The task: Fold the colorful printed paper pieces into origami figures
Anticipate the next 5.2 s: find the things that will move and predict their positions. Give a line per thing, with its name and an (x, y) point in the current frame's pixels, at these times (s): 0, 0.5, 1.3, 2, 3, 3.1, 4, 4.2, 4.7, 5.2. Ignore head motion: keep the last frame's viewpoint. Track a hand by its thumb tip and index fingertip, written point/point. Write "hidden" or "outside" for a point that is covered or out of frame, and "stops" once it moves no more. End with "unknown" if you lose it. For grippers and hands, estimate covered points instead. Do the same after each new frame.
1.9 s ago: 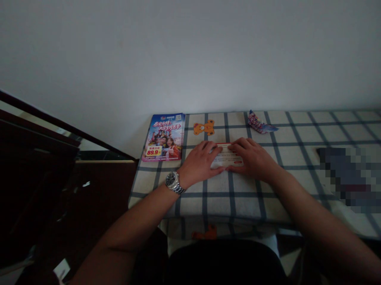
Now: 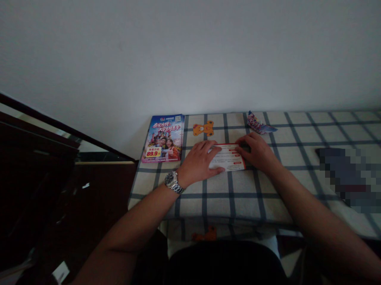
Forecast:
white printed paper with red border: (226, 158) (228, 160) (225, 162) (226, 158) (229, 165) stops
left hand: (223, 170)/(221, 150) (227, 169)/(223, 150) (218, 150)/(217, 150) (215, 146)/(213, 146) (217, 148)/(215, 145) (217, 148)/(215, 144) (218, 149)/(216, 144) (217, 149)/(215, 144) (215, 147)/(214, 142) (215, 147)/(213, 141)

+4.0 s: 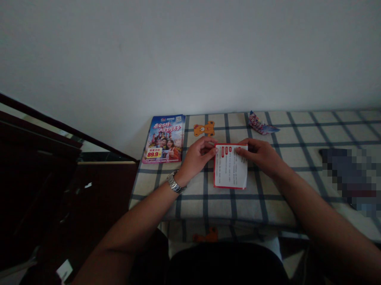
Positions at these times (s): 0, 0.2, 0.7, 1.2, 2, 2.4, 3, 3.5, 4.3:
right hand: (236, 151)/(235, 150) (236, 149)/(235, 149) (238, 147)/(239, 150) stops

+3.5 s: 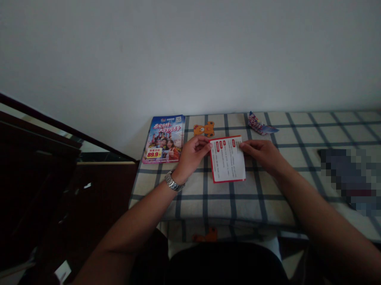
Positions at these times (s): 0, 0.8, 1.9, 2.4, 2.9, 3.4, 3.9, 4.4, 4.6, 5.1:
white printed paper with red border: (227, 159) (228, 162) (228, 163) (227, 161) (229, 157) (231, 153) (230, 153) (227, 149) stops
left hand: (213, 145)/(210, 142) (216, 148)/(212, 146) (216, 147)/(212, 145) (213, 145)/(210, 143) (213, 145)/(211, 143) (217, 151)/(216, 149) (216, 151)/(215, 149) (214, 145)/(211, 146) (214, 146)/(211, 147) (215, 147)/(212, 149)

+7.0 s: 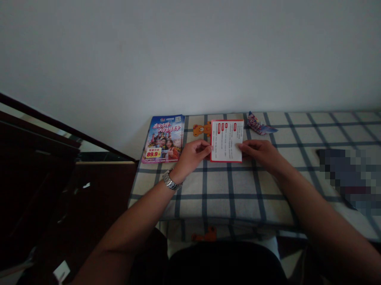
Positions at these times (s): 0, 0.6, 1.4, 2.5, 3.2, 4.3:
white printed paper with red border: (227, 141) (226, 139) (224, 138) (227, 142) (227, 144) (223, 148)
right hand: (238, 146)/(236, 152) (236, 150)/(238, 157) (235, 152)/(235, 158) (240, 145)/(242, 150) (239, 146)/(241, 150) (240, 146)/(240, 138)

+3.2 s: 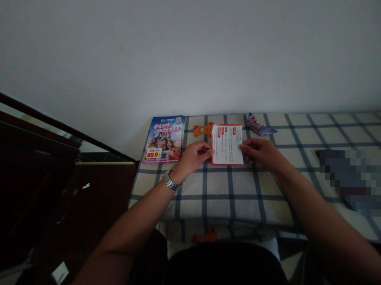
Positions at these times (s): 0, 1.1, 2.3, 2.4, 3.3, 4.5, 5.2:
white printed paper with red border: (227, 145) (223, 149) (220, 152) stops
left hand: (214, 152)/(213, 153) (209, 149)/(211, 148) (225, 176)/(231, 165) (227, 175)/(232, 162) (231, 176)/(234, 161) (231, 175)/(234, 159) (232, 173)/(232, 157)
right hand: (239, 146)/(241, 151) (239, 147)/(240, 139) (235, 153)/(232, 149) (235, 152)/(234, 149) (235, 148)/(236, 149) (238, 136)/(238, 137) (236, 148)/(235, 148)

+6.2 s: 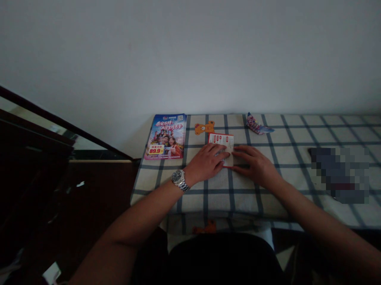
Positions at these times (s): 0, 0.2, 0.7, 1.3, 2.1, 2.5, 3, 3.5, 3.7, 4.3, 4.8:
left hand: (223, 162)/(229, 156) (223, 162)/(229, 156) (223, 163)/(229, 156) (223, 164)/(229, 157) (224, 165)/(229, 153) (224, 165)/(229, 154) (224, 165)/(228, 154) (224, 167)/(229, 154) (223, 167)/(228, 153) (224, 164)/(226, 156) (220, 160)/(221, 151)
right hand: (234, 166)/(231, 155) (234, 168)/(231, 155) (235, 154)/(235, 154) (234, 137)/(235, 138) (233, 145)/(232, 143) (233, 151)/(232, 150) (235, 160)/(231, 153) (234, 166)/(230, 154) (234, 166)/(231, 155) (234, 163)/(230, 157) (236, 154)/(234, 153)

